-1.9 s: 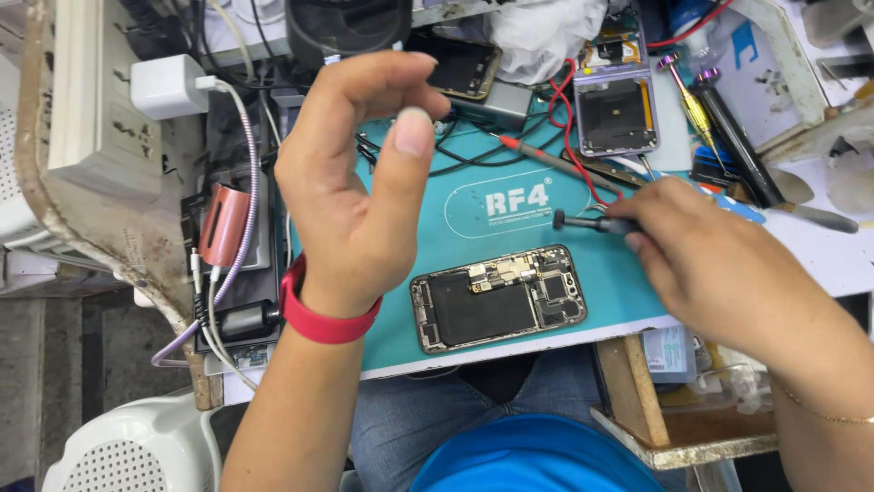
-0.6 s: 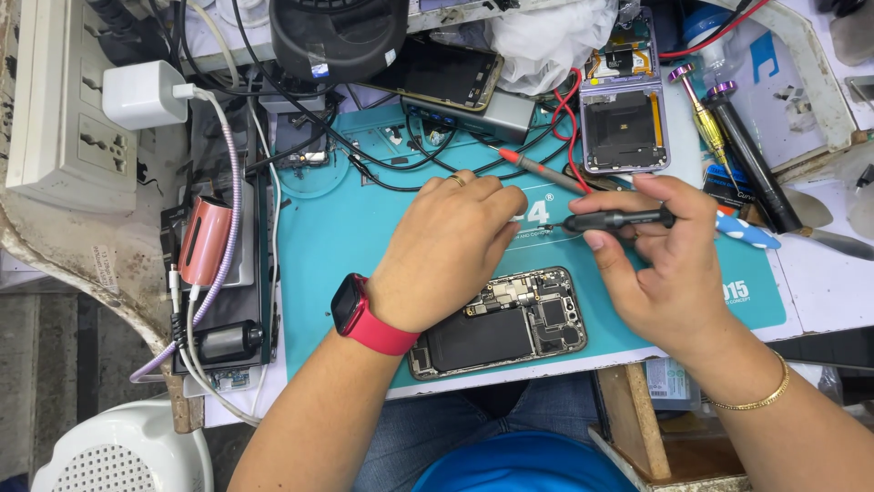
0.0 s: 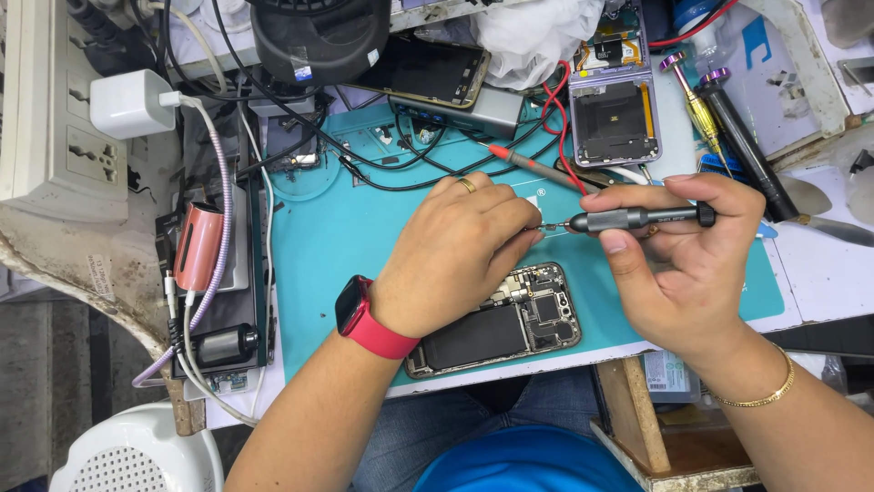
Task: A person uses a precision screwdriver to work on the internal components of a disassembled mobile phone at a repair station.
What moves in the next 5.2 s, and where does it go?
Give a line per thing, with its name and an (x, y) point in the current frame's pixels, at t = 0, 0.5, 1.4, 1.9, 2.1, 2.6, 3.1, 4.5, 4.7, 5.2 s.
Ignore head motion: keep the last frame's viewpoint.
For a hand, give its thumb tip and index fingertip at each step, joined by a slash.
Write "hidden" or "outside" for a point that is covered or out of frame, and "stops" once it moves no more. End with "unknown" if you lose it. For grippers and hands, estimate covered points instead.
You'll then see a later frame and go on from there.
dark gray precision screwdriver: (635, 217) (648, 220) (647, 221) (644, 222) (651, 221) (620, 311) (606, 321) (603, 345) (602, 344) (596, 341)
left hand: (538, 235)/(527, 234) (543, 230)/(536, 231) (546, 233)/(535, 233) (546, 235)/(534, 233) (548, 242)/(538, 223) (543, 295)/(532, 239) (535, 251)/(522, 231) (526, 234)/(513, 223) (527, 236)/(513, 224) (551, 286)/(527, 240)
right hand: (612, 234)/(675, 197) (621, 237)/(693, 192) (622, 240)/(689, 194) (619, 242)/(686, 197) (622, 241)/(694, 189) (606, 330)/(608, 283) (593, 341)/(592, 299) (593, 358)/(583, 325) (586, 361)/(585, 321) (590, 371)/(587, 320)

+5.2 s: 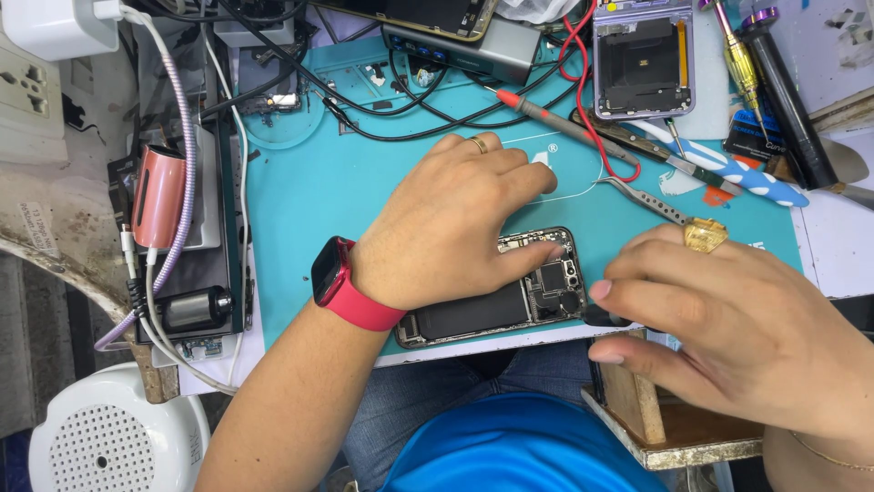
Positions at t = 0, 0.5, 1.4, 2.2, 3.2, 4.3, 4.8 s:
dark gray precision screwdriver: (612, 317) (603, 321) (617, 320) (649, 180) (700, 197) stops
left hand: (562, 255)/(537, 202) (550, 261)/(531, 209) (552, 248)/(530, 205) (517, 193)/(517, 183) (568, 210)/(549, 210) stops
right hand: (601, 349)/(604, 294) (604, 347)/(605, 304) (613, 340)/(597, 295) (659, 187)/(687, 170) (715, 211)/(773, 187) stops

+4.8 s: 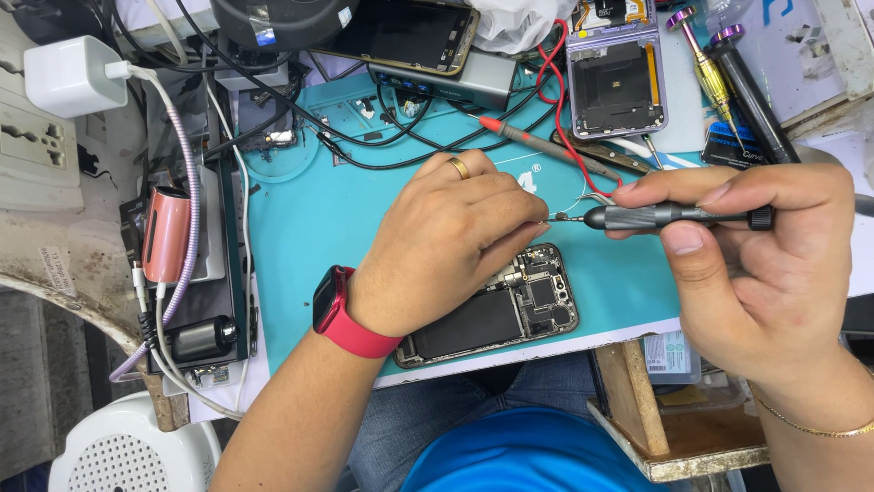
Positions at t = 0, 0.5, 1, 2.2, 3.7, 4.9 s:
dark gray precision screwdriver: (665, 216) (681, 212) (675, 223) (684, 206) (664, 203) (676, 201)
left hand: (544, 224)/(533, 227) (544, 225)/(530, 224) (550, 231)/(529, 229) (553, 239)/(538, 224) (574, 263)/(556, 261) (570, 256)/(551, 261)
right hand: (677, 228)/(726, 205) (693, 220)/(749, 199) (688, 237)/(741, 210) (704, 215)/(745, 181) (689, 167)/(690, 155) (690, 166)/(710, 151)

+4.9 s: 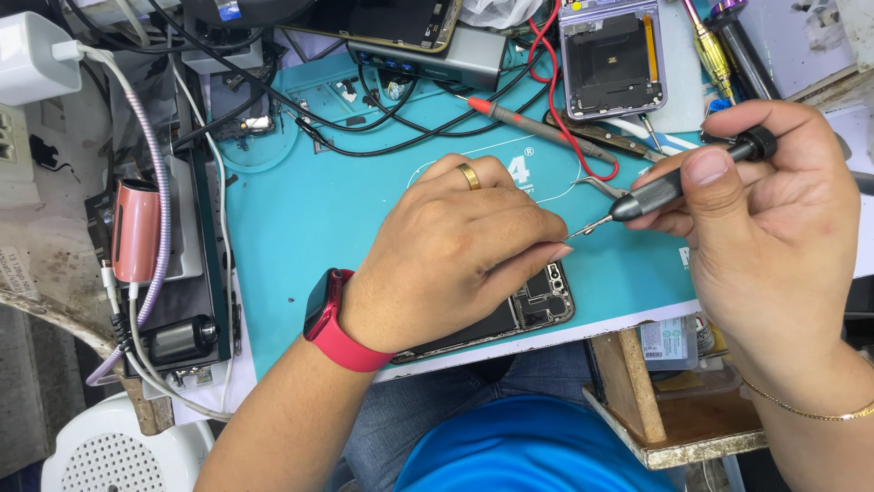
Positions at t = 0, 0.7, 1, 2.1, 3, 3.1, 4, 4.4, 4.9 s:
dark gray precision screwdriver: (679, 182) (733, 202) (726, 204) (718, 204) (719, 204) (719, 204) (716, 202) (736, 202) (724, 218)
right hand: (695, 144)/(715, 128) (753, 193)/(807, 134) (744, 199)/(802, 143) (732, 202)/(788, 147) (731, 204)/(792, 146) (733, 203)/(790, 147) (727, 204)/(790, 146) (756, 202)/(809, 142) (732, 226)/(802, 166)

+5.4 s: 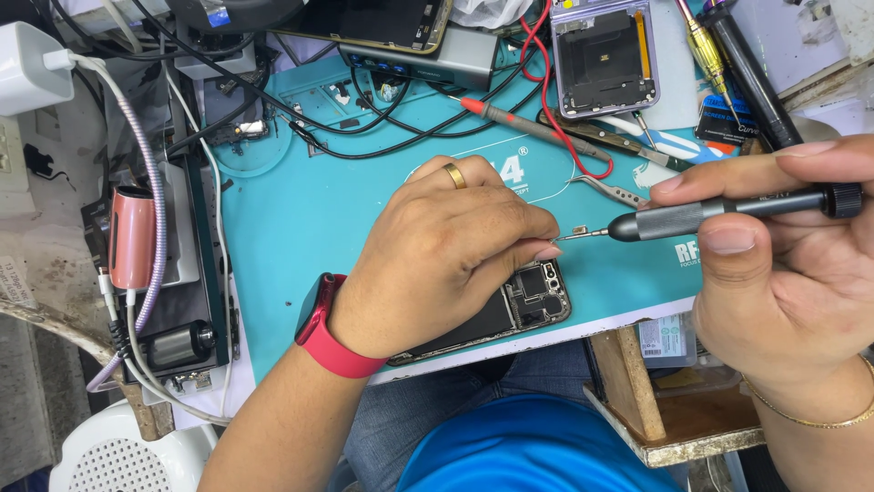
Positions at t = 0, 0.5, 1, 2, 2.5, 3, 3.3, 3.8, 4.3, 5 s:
dark gray precision screwdriver: (717, 215) (713, 214) (712, 215) (714, 216) (717, 214) (715, 213) (713, 214) (717, 215) (722, 217) (707, 230)
left hand: (555, 246)/(545, 243) (551, 240)/(544, 239) (547, 238)/(547, 238) (554, 240)/(544, 237) (554, 239)/(545, 239) (554, 241)/(546, 240) (548, 237)/(545, 239) (550, 234)/(543, 234) (548, 229)/(543, 232) (553, 240)/(544, 237)
right hand: (729, 221)/(794, 161) (721, 220)/(789, 162) (717, 222)/(789, 162) (723, 223)/(788, 165) (725, 221)/(794, 160) (724, 218)/(790, 159) (716, 219)/(784, 170) (729, 227)/(786, 172) (732, 227)/(791, 167) (715, 243)/(782, 191)

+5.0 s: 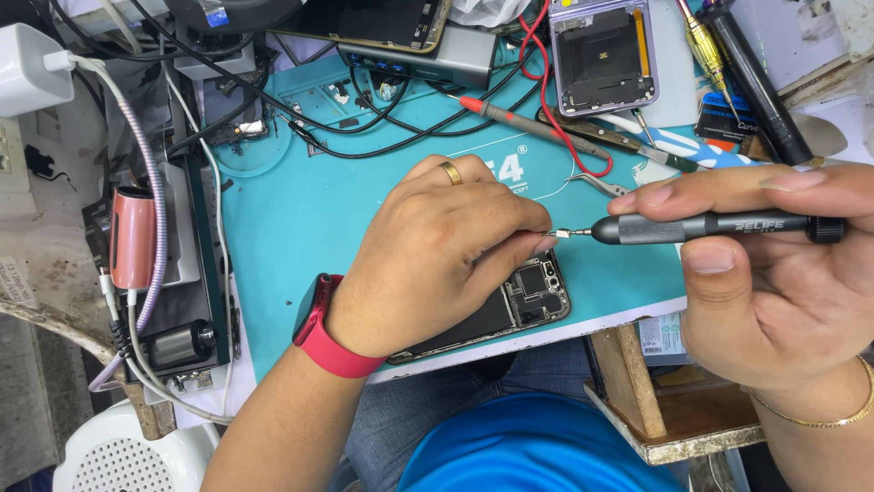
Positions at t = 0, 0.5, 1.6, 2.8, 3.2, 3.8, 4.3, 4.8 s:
dark gray precision screwdriver: (703, 228) (701, 228) (702, 224) (683, 200) (619, 269) (611, 271) (610, 277) (608, 282)
left hand: (550, 239)/(541, 236) (547, 235)/(540, 234) (550, 235)/(539, 233) (480, 177)/(501, 151) (483, 177)/(488, 156) (487, 183)/(488, 162) stops
right hand: (712, 241)/(778, 189) (708, 242)/(769, 192) (708, 241)/(775, 177) (685, 221)/(723, 129) (625, 287)/(599, 223) (615, 290)/(586, 228) (613, 295)/(588, 238) (604, 299)/(586, 247)

